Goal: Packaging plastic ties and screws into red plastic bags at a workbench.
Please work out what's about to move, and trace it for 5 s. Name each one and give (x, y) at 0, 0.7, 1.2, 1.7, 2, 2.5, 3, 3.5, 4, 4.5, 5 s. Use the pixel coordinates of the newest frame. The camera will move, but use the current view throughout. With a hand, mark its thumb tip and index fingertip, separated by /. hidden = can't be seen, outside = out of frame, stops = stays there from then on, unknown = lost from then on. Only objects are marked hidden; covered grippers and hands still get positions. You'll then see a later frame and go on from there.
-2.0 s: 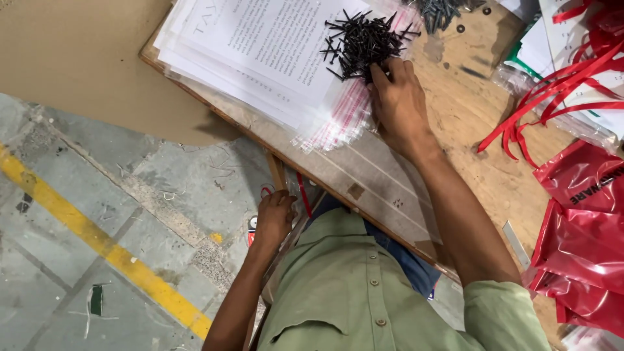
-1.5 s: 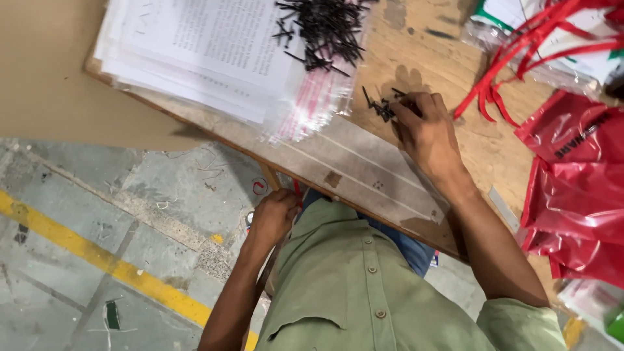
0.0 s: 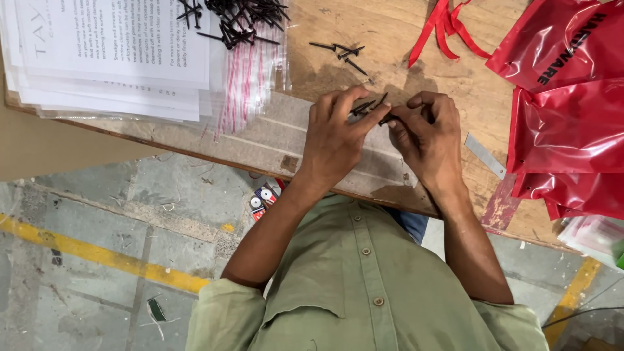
small bunch of black screws: (371, 108) (358, 110) (364, 111) (371, 108) (373, 101) (366, 105) (357, 107) (361, 108) (367, 109) (361, 110) (360, 113)
flat metal blade: (485, 156) (485, 156) (478, 148) (493, 185) (512, 193) stops
left hand: (366, 125)/(384, 100) (369, 121)/(372, 97) (369, 123)/(368, 95) (368, 121)/(368, 94) (370, 121)/(362, 96) (365, 120)/(357, 101) (359, 119)/(358, 106) (361, 120)/(358, 104) (363, 120)/(361, 102) (361, 121)/(354, 99) (360, 125)/(354, 107)
right hand: (392, 127)/(396, 111) (416, 125)/(420, 114) (474, 161)/(490, 140) (470, 224)/(502, 195) (440, 152)/(454, 118) (432, 113)/(439, 96) (381, 121)/(383, 98) (393, 121)/(401, 100) (438, 145)/(444, 129) (441, 135)/(445, 120) (373, 125)/(365, 97)

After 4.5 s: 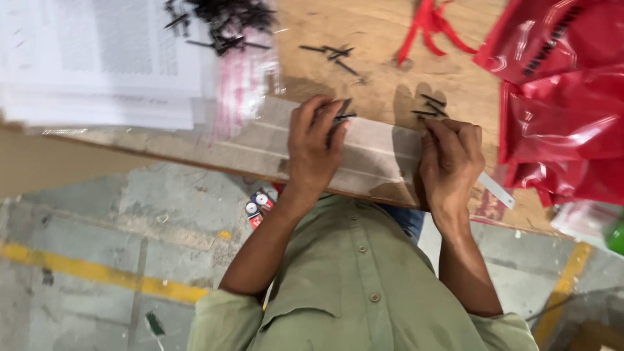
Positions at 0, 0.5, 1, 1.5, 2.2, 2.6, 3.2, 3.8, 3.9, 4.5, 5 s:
small bunch of black screws: (343, 112) (345, 114) (350, 126) (435, 109) stops
few black screws: (334, 56) (334, 56) (334, 56) (334, 56) (334, 56) (331, 53) (335, 79) (310, 72) (310, 72) (314, 70) (347, 53)
left hand: (344, 123)/(336, 101) (343, 127)/(337, 109) (343, 131)/(346, 120) (359, 140)/(359, 122) (357, 138)/(355, 123) stops
right hand: (422, 134)/(425, 120) (356, 126)/(347, 99) (365, 139)/(357, 121) (416, 150)/(419, 133) (371, 92)/(373, 67) (338, 69)/(336, 44) (343, 82)/(337, 69) (316, 92)/(304, 41) (313, 92)/(296, 34) (313, 89)/(304, 58) (355, 67)/(347, 52)

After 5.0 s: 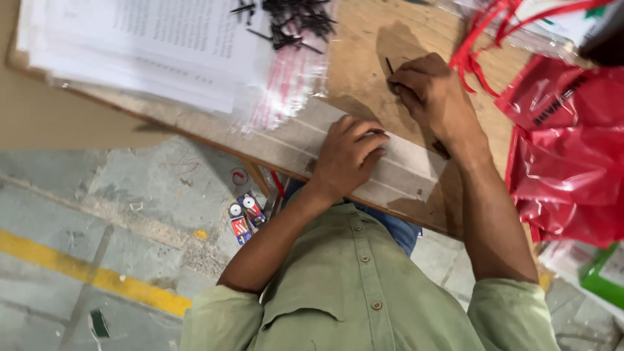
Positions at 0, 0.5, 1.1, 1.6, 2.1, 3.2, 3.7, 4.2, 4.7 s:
small bunch of black screws: (441, 148) (441, 148) (441, 148) (441, 148) (441, 148) (441, 148) (441, 148) (466, 146) (476, 139)
few black screws: (393, 78) (464, 113) (472, 132) hidden hidden hidden hidden hidden hidden
left hand: (383, 154)/(387, 142) (388, 153)/(390, 141) (387, 153)/(389, 141) (386, 153)/(388, 143) (385, 154)/(385, 143) (382, 158)/(383, 149) (398, 157)/(401, 146) stops
right hand: (398, 91)/(395, 77) (466, 118)/(461, 105) (480, 134)/(476, 111) (466, 112)/(469, 103) (408, 83)/(405, 64) (369, 40)/(368, 32) (507, 147)/(509, 139) (450, 164)/(487, 126) (488, 147)/(515, 122)

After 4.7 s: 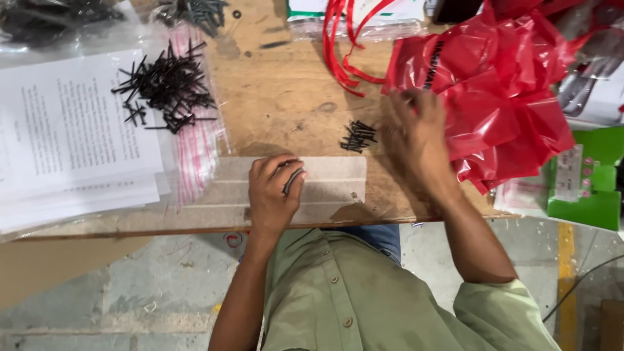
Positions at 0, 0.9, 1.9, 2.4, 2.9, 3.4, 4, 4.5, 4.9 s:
red plastic hardware bag: hidden outside (314, 160) (311, 162) (308, 180) (304, 172) (307, 170) (309, 167) (315, 161)
small bunch of black screws: (358, 137) (358, 137) (358, 137) (358, 137) (358, 137) (358, 137) (356, 121) (372, 123) (407, 104)
left hand: (304, 174)/(301, 164) (306, 168)/(303, 160) (338, 172)/(284, 128) (345, 182)/(286, 135) (347, 188)/(273, 147) (331, 170)/(263, 146) (334, 168)/(275, 141) (335, 167)/(278, 136) (339, 168)/(282, 131)
right hand: (384, 127)/(392, 96) (474, 7)/(480, 0) (330, 201)/(324, 155) (324, 208)/(316, 178) (315, 234)/(311, 172) (356, 155)/(376, 93) (365, 129)/(366, 111) (386, 130)/(388, 115) (399, 116)/(398, 121)

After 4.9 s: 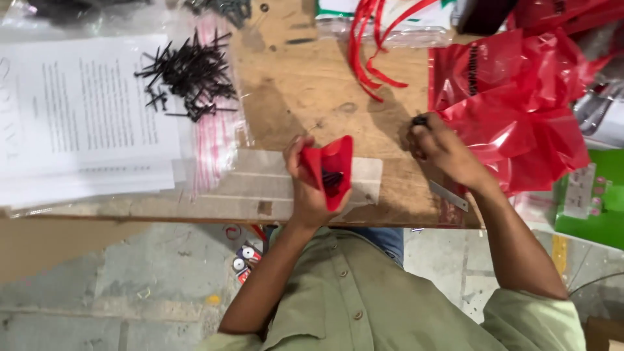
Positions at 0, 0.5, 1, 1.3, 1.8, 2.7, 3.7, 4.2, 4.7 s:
red plastic hardware bag: (329, 172) (342, 170) (343, 166) (334, 159) (325, 167) (344, 198) (361, 180) (369, 185) (350, 164)
small bunch of black screws: (419, 123) (368, 163) (349, 166) hidden hidden hidden hidden hidden hidden
left hand: (351, 180)/(299, 140) (356, 178)/(309, 135) (354, 175)/(310, 137) (357, 178)/(310, 138) (359, 175)/(300, 137) (345, 195)/(309, 154) (341, 180)/(306, 141) (337, 180)/(318, 144) (338, 181)/(331, 155)
right hand: (411, 133)/(409, 138) (376, 174)/(378, 177) (375, 179)/(380, 167) (355, 173)/(357, 164) (345, 188)/(333, 172) (378, 209)/(389, 176) (366, 169)/(367, 155) (357, 182)/(355, 155) (356, 187)/(353, 160)

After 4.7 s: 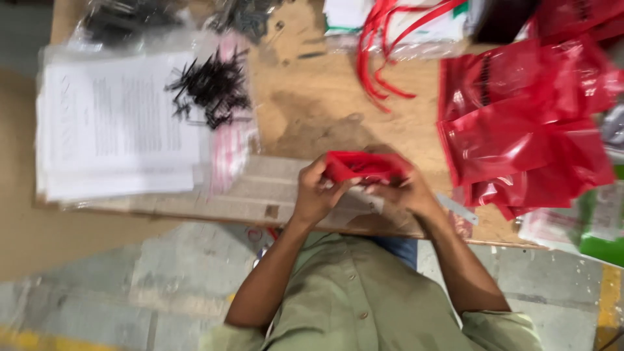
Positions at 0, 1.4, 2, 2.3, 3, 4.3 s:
red plastic hardware bag: (365, 168) (376, 184) (380, 166) (376, 156) (364, 150) (346, 135)
left hand: (353, 184)/(347, 159) (365, 177)/(362, 160) (357, 170)/(356, 149) (360, 170)/(353, 149) (348, 156)/(337, 152) (320, 135)/(312, 125)
right hand: (369, 189)/(366, 163) (383, 183)/(384, 161) (380, 163)/(378, 146) (391, 151)/(384, 140) (381, 144)/(393, 109) (370, 140)/(375, 113)

